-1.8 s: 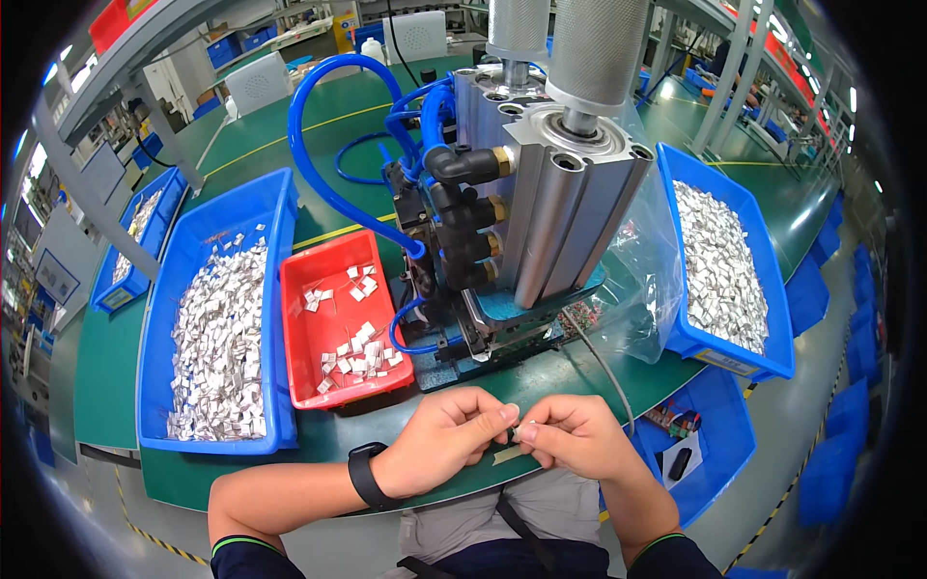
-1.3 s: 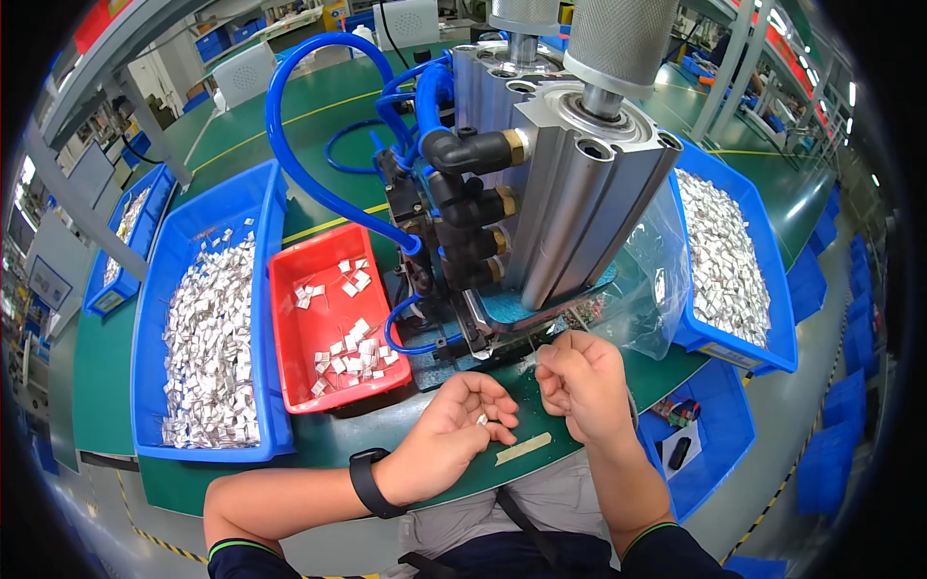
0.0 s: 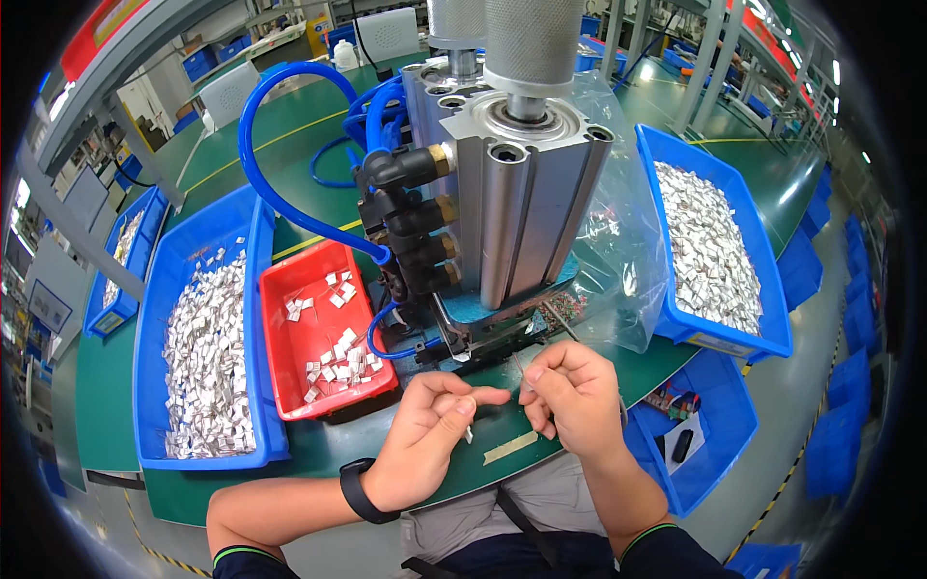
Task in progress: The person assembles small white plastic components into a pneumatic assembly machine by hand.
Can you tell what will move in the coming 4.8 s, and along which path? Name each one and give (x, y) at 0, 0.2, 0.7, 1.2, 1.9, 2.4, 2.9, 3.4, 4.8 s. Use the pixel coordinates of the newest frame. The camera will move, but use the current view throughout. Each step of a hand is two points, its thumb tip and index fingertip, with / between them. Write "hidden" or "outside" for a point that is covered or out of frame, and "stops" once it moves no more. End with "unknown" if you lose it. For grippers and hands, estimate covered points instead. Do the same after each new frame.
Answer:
small white component with wire leads: (524, 379) (519, 395) (506, 432) (496, 433) hidden hidden hidden hidden hidden
small white component with wire leads: (468, 433) (467, 427) hidden hidden (502, 389) (499, 365) (502, 361) (502, 361) hidden
right hand: (534, 370)/(535, 379) (503, 409)/(498, 404) (468, 436)/(471, 425) (453, 442)/(463, 415) (514, 389)/(505, 392) (514, 355)/(514, 364) (513, 353)/(518, 361) (514, 353)/(519, 360) (771, 303)/(783, 263)

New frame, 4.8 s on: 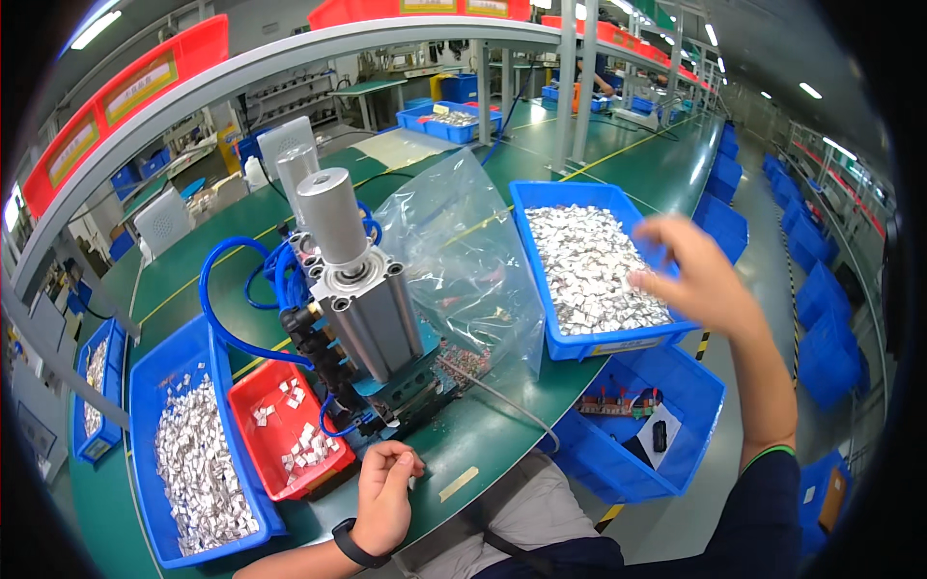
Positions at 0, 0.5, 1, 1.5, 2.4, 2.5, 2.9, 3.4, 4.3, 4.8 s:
left hand: (406, 458)/(406, 451) (216, 463)/(201, 449) (215, 445)/(201, 429) (229, 445)/(205, 428) (224, 446)/(206, 423) (221, 446)/(201, 425) (232, 473)/(194, 450) (212, 482)/(195, 458) (146, 439)/(146, 440) (133, 430)/(137, 435)
right hand: (630, 298)/(634, 260) (469, 532)/(469, 528) (185, 540)/(188, 504) (178, 521)/(182, 490) (462, 478)/(456, 465) (461, 476)/(455, 463) (462, 475)/(460, 467) (460, 478)/(452, 465) stops

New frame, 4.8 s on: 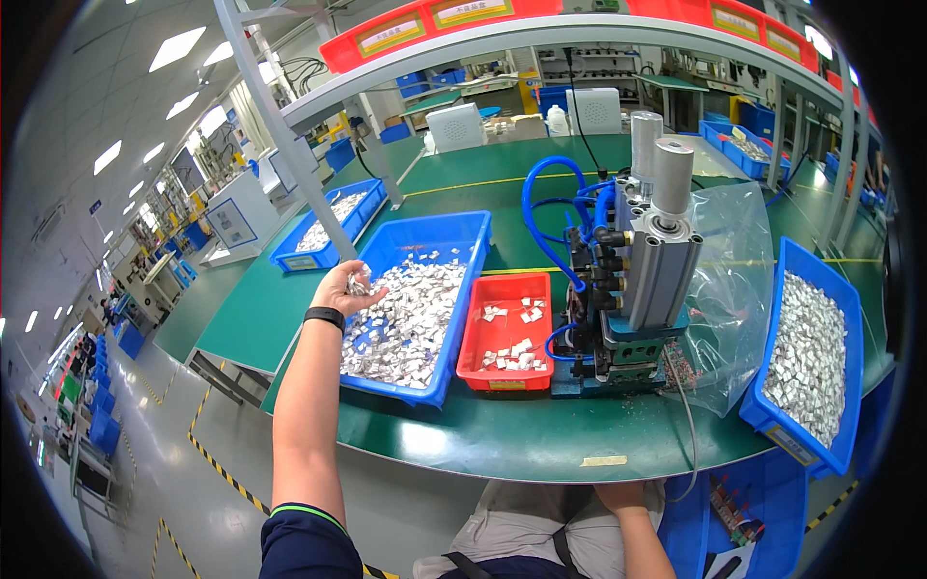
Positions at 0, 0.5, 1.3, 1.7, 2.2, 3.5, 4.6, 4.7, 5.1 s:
handful of small white components: (358, 282) (353, 280) (348, 277) hidden hidden hidden (575, 420) (575, 424) (572, 430)
small white component with wire leads: hidden hidden hidden hidden hidden (590, 456) (614, 426) stops
left hand: (361, 262)/(360, 268) (350, 261)/(356, 265) (340, 247)/(349, 254) (365, 249)/(366, 266) (408, 299)/(393, 299) (597, 472)/(601, 460) (605, 421)/(605, 440) (605, 426)/(607, 442) (604, 431)/(605, 442)
right hand: (591, 472)/(596, 456) (592, 470)/(598, 458) (591, 472)/(596, 459) (593, 472)/(596, 459) (592, 470)/(597, 465) (599, 463)/(607, 441) (619, 430)/(623, 419) (620, 426)/(623, 416) (621, 417)/(619, 416)

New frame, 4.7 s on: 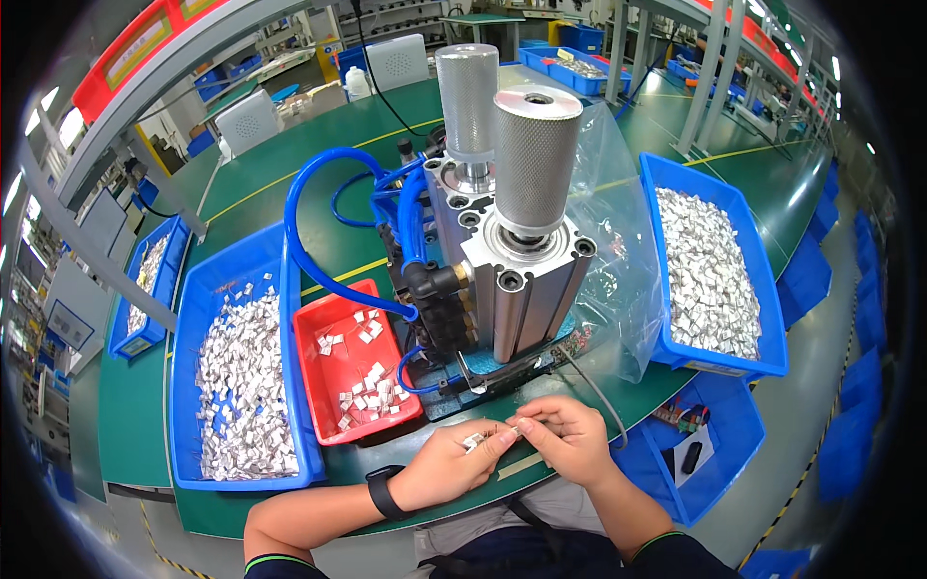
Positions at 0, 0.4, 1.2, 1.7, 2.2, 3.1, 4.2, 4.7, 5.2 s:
handful of small white components: (472, 441) (472, 449) (459, 440) (459, 439) (460, 440) (477, 437) (450, 432) stops
small white component with wire leads: (516, 430) (518, 433) (509, 405) (513, 395) (514, 408) (541, 419) hidden hidden hidden
small white component with wire leads: hidden hidden hidden hidden hidden hidden (516, 410) (511, 395) (511, 392)
left hand: (507, 435)/(516, 443) (508, 441)/(513, 445) (495, 429)/(499, 442) (494, 428)/(500, 442) (496, 429)/(500, 444) (511, 438)/(511, 438) (488, 421)/(494, 429) stops
right hand: (523, 428)/(521, 414) (520, 417)/(517, 413) (519, 395)/(518, 405) (522, 385)/(523, 394) (521, 392)/(522, 400) (504, 426)/(500, 413) (528, 405)/(522, 408) (520, 385)/(520, 391) (523, 385)/(526, 389)

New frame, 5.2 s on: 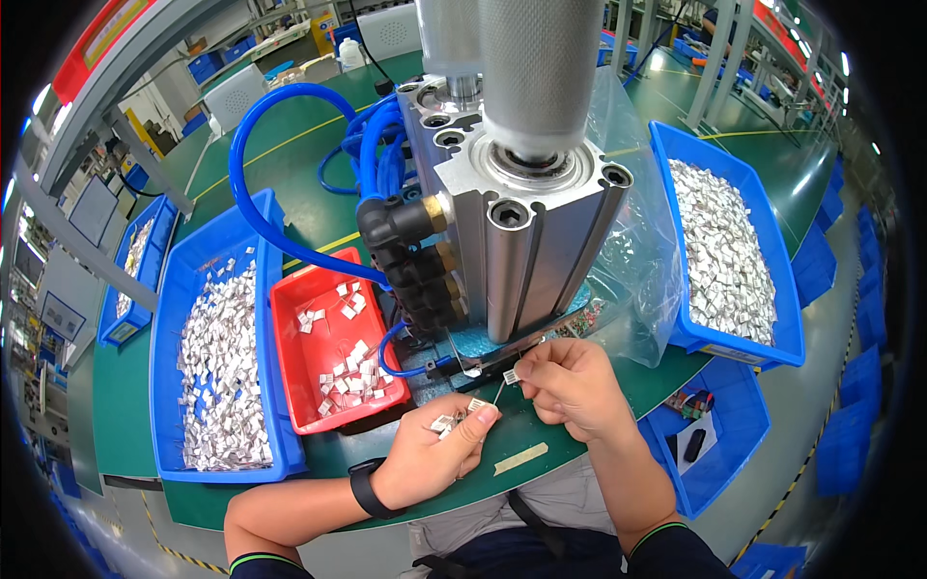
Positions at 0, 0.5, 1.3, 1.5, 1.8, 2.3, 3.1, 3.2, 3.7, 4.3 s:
small white component with wire leads: (511, 376) (515, 386) (527, 434) hidden hidden hidden hidden hidden hidden hidden
small white component with wire leads: (477, 405) (477, 403) (485, 408) (498, 398) (516, 395) (513, 387) (512, 375) (512, 374) (514, 388) hidden
left hand: (486, 410)/(495, 424) (482, 407)/(496, 418) (486, 416)/(500, 395) (491, 424)/(499, 394) (488, 416)/(498, 396) (488, 416)/(501, 403) (488, 416)/(504, 404) (489, 415)/(505, 403) (489, 417)/(502, 405) (495, 432)/(504, 413)
right hand: (525, 369)/(528, 373) (526, 375)/(528, 379) (504, 403)/(490, 414) (516, 391)/(506, 405) (535, 384)/(529, 397) (528, 380)/(526, 387) (527, 367)/(524, 375) (527, 367)/(524, 376) (527, 381)/(526, 379) (485, 436)/(477, 411)

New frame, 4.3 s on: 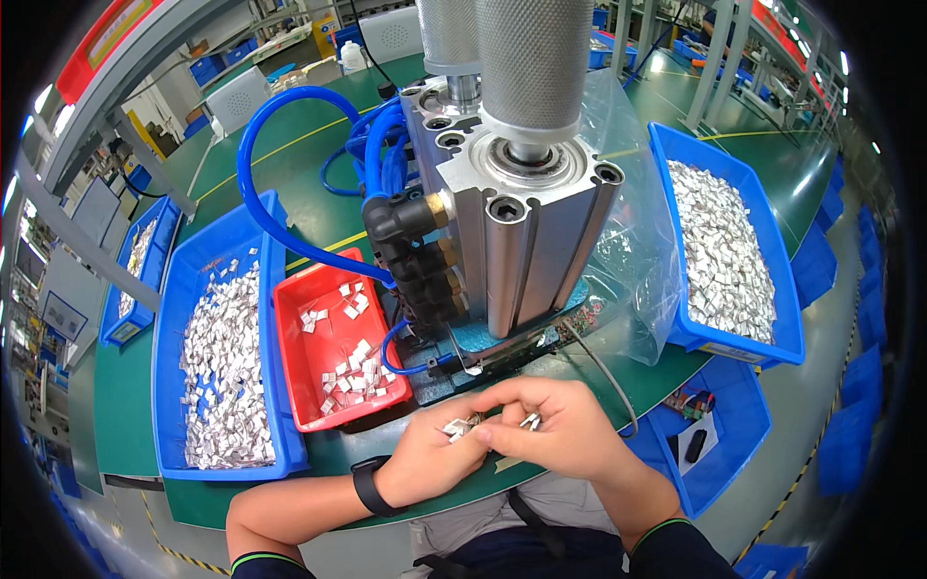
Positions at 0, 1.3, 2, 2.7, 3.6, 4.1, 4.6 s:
small white component with wire leads: hidden (508, 424) (517, 386) (512, 376) hidden hidden hidden
right hand: (485, 434)/(477, 409) (516, 412)/(517, 420) (530, 379)/(532, 389) (527, 371)/(528, 381) (519, 403)/(522, 409) (523, 395)/(524, 394) (501, 414)/(494, 422)

